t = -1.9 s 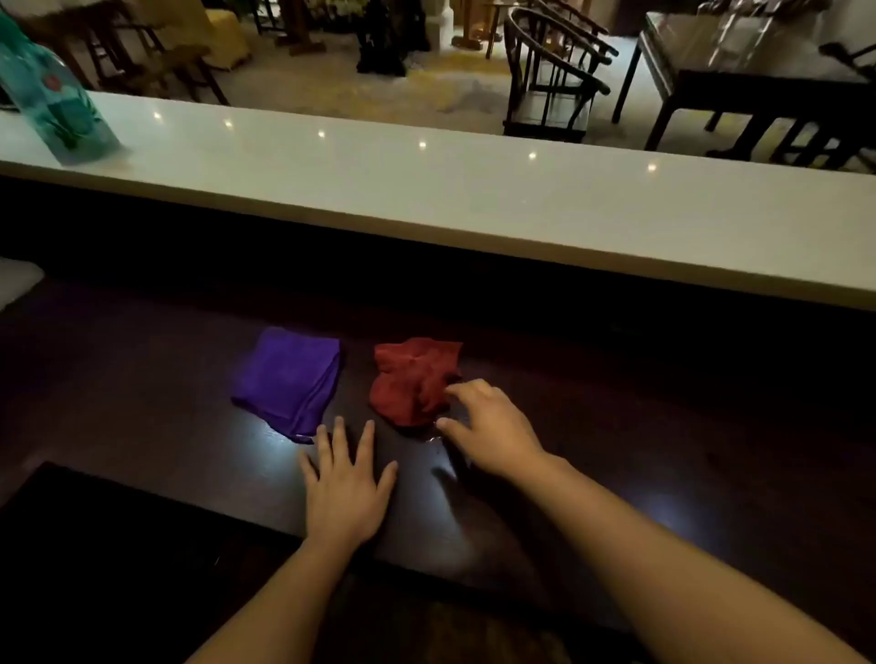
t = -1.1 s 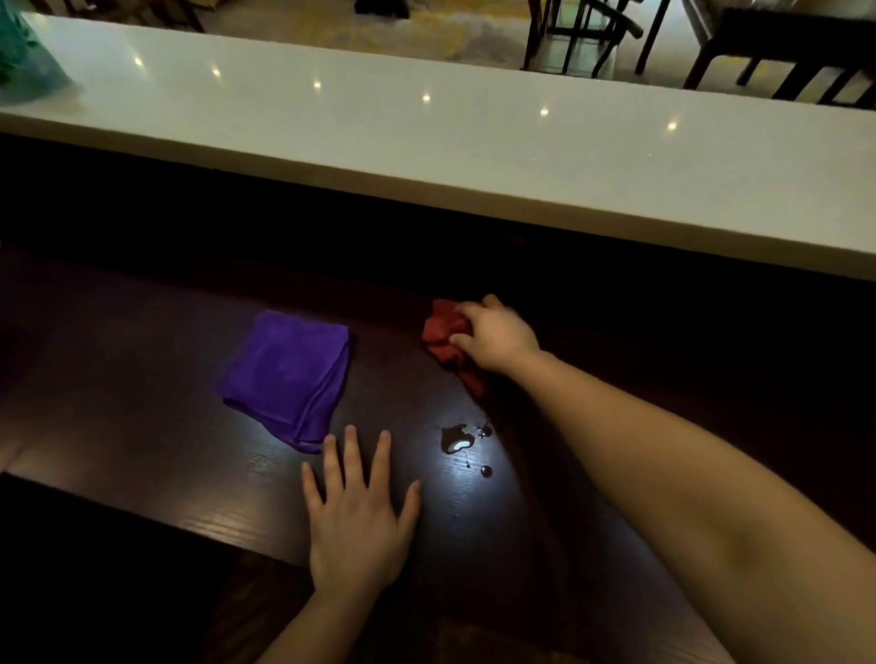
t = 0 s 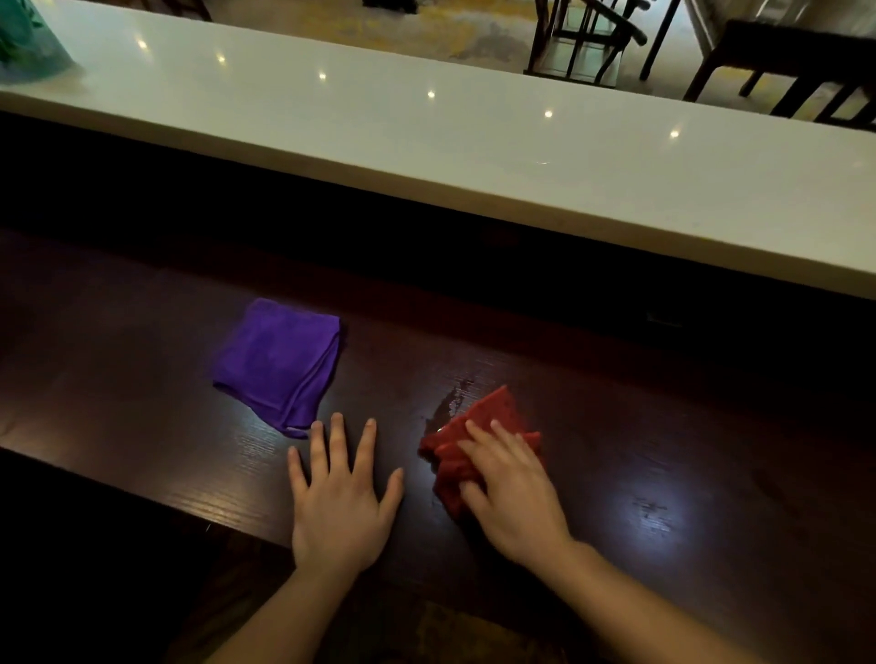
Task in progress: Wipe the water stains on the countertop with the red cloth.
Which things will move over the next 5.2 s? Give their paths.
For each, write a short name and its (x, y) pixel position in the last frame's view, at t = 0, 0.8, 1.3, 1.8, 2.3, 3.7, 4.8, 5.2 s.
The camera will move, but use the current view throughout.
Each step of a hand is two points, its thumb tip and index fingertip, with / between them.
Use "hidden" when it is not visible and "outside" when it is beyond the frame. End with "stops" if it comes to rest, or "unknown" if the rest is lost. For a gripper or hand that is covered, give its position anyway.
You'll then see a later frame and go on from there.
red cloth: (475, 445) (462, 390) (499, 411) (462, 452) (534, 486) (829, 530) (785, 489) (745, 523)
left hand: (395, 470)/(365, 424) (397, 475)/(366, 424) (386, 476)/(364, 424) (386, 476)/(364, 426) (394, 472)/(366, 421) (577, 508)/(556, 450) stops
right hand: (463, 481)/(457, 437) (442, 422)/(442, 384) (487, 454)/(482, 410) (456, 505)/(442, 451) (524, 545)/(512, 482) (774, 532)/(787, 500) (725, 503)/(739, 464) (708, 575)/(705, 517)

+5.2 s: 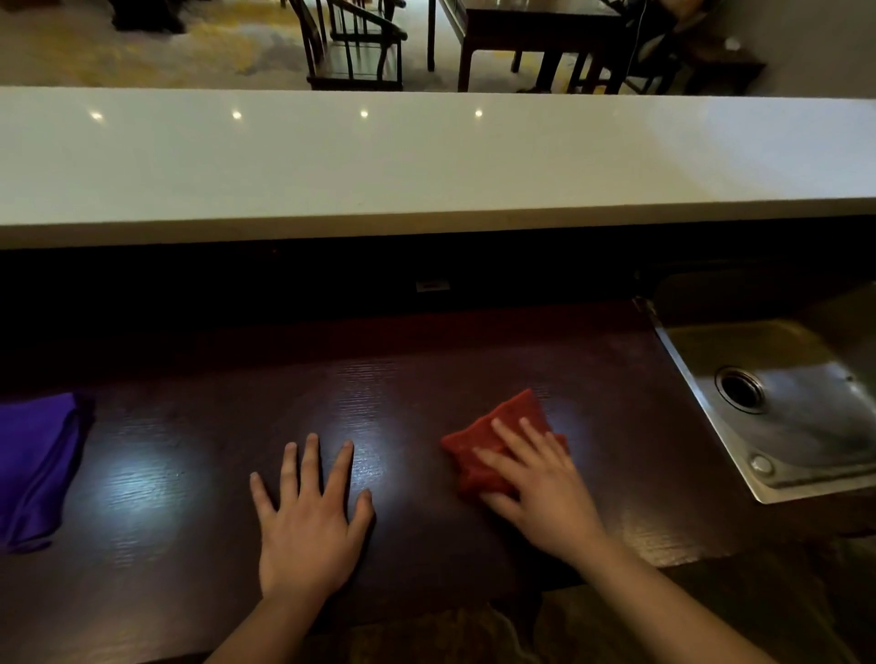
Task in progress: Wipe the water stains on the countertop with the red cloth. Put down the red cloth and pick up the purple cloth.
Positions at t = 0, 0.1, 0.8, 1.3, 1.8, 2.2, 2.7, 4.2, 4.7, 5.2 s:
red cloth: (498, 441) (535, 417) (502, 432) (321, 456) (245, 400) (392, 423) (252, 444) (252, 335) (111, 374) (153, 384)
purple cloth: (34, 465) (34, 465) (34, 465) (34, 465) (34, 465) (34, 465) (34, 465) (34, 465) (34, 465) (12, 478)
left hand: (363, 491)/(342, 446) (363, 491)/(342, 446) (302, 501)/(287, 451) (227, 508)/(198, 465) (221, 511)/(187, 477) (209, 509)/(185, 482) (206, 512)/(174, 480) (206, 521)/(172, 487) (210, 523)/(176, 489) (214, 511)/(176, 464)
right hand: (486, 496)/(479, 448) (514, 455)/(517, 413) (481, 477)/(479, 431) (290, 526)/(279, 468) (198, 452)/(199, 408) (383, 480)/(368, 438) (234, 510)/(215, 464) (260, 358)/(238, 325) (148, 385)/(100, 378) outside

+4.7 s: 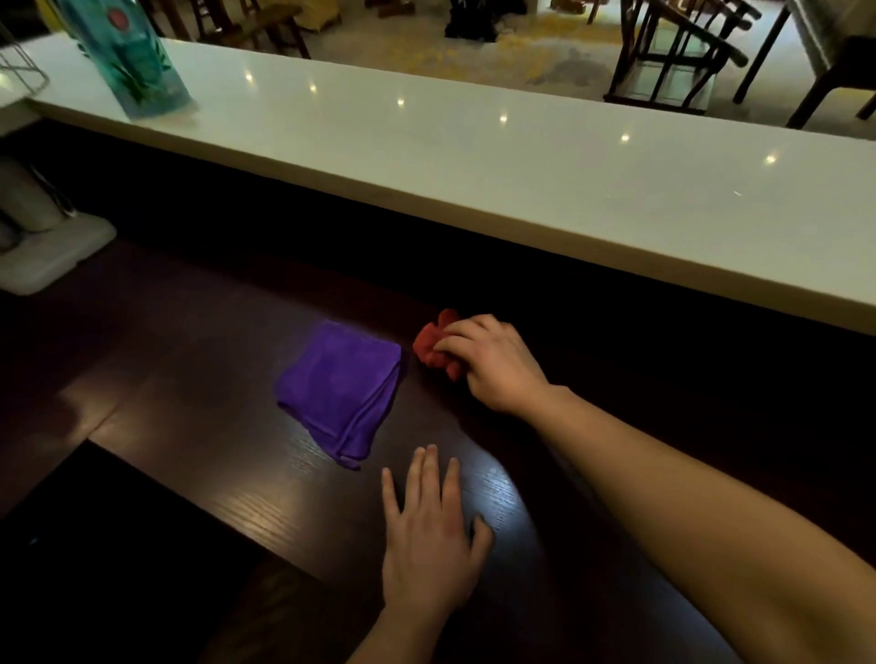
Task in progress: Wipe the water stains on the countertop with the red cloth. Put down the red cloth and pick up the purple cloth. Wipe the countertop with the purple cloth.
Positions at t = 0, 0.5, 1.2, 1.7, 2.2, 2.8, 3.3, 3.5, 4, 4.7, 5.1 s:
red cloth: (439, 344) (462, 366) stops
purple cloth: (341, 389) (330, 387) (534, 373) (554, 454) (502, 450) (573, 397) (566, 521) (627, 462) (733, 535) (765, 574) outside
left hand: (477, 526)/(450, 471) (488, 519)/(465, 452) (480, 519)/(449, 467) (490, 515)/(452, 459) (469, 512)/(446, 450) (464, 505)/(455, 471) (471, 508)/(454, 471) (505, 534)/(493, 476) (575, 552)/(558, 495) stops
right hand: (468, 368)/(436, 346) (312, 426)/(315, 354) (543, 377)/(538, 352) (538, 474)/(542, 418) (479, 471)/(474, 426) (569, 403)/(580, 375) (576, 567)/(568, 522) (619, 491)/(627, 459) (732, 565)/(740, 525) (766, 626)/(765, 582) outside

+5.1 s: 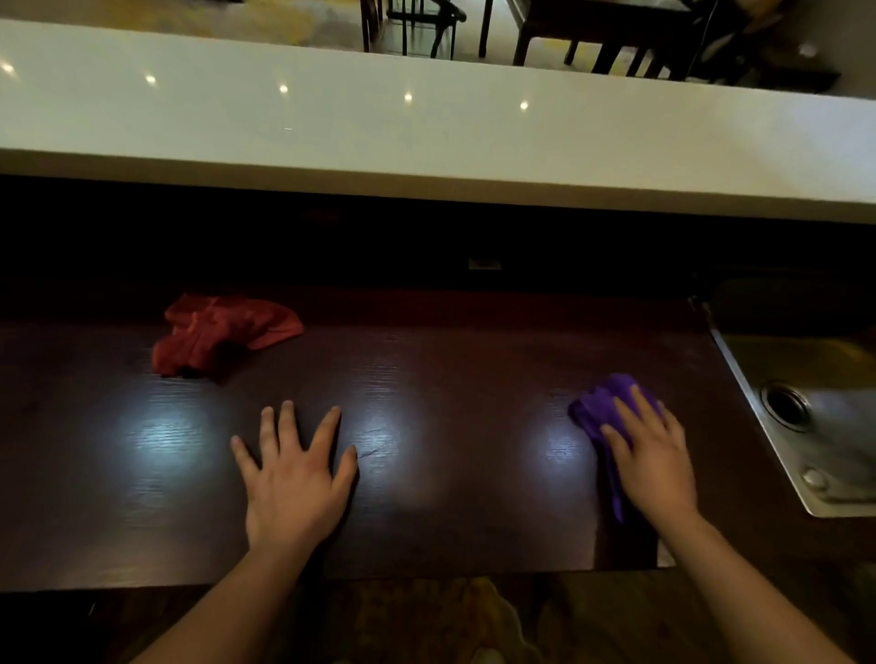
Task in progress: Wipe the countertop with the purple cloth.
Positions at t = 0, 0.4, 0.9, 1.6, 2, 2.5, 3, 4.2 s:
purple cloth: (610, 418) (421, 449) (562, 341) (426, 315) (437, 310) (469, 365) (333, 397) (57, 364)
left hand: (348, 446)/(330, 410) (345, 447)/(330, 410) (348, 449)/(331, 415) (345, 449)/(331, 412) (344, 449)/(331, 413) (311, 451)/(292, 405) (165, 474)/(140, 435) (134, 490)/(112, 461)
right hand: (609, 428)/(613, 406) (422, 488)/(412, 451) (554, 351)/(558, 340) (420, 329)/(419, 312) (432, 322)/(434, 303) (471, 389)/(470, 364) (336, 418)/(332, 389) (62, 386)/(55, 366)

